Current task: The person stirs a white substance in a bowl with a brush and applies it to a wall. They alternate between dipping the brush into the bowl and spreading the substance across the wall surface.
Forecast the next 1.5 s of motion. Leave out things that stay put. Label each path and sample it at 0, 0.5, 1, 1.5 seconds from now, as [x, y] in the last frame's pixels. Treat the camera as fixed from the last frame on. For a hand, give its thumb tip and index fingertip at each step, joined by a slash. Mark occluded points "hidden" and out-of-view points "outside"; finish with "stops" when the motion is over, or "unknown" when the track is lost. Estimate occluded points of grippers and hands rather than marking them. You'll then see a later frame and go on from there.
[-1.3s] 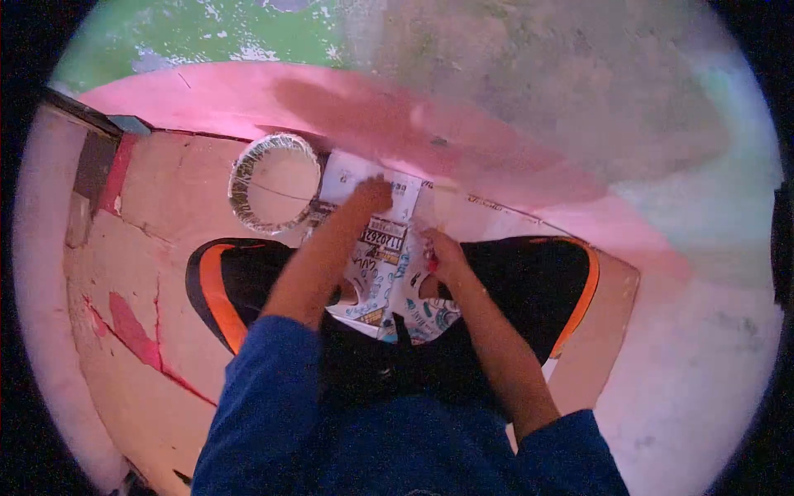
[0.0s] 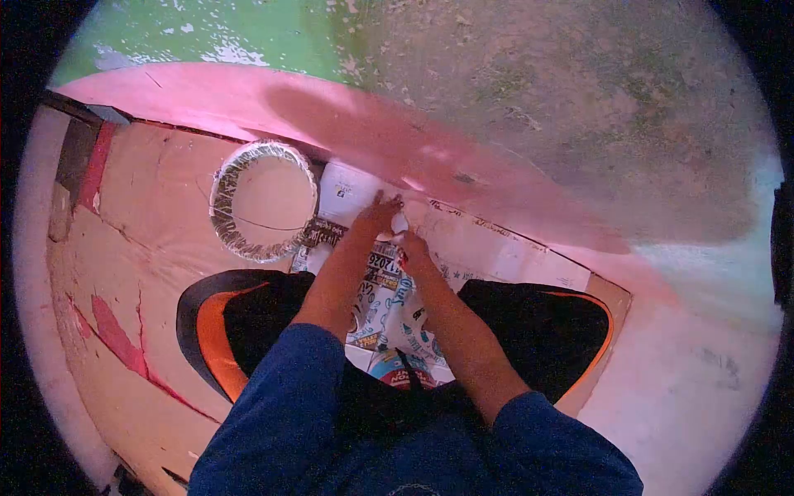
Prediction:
paint brush: [404, 243] [413, 244] [456, 211] [425, 234]
right hand: [399, 231]/[398, 237] [402, 251]/[402, 254] [427, 233]/[422, 238] [430, 232]/[424, 242]

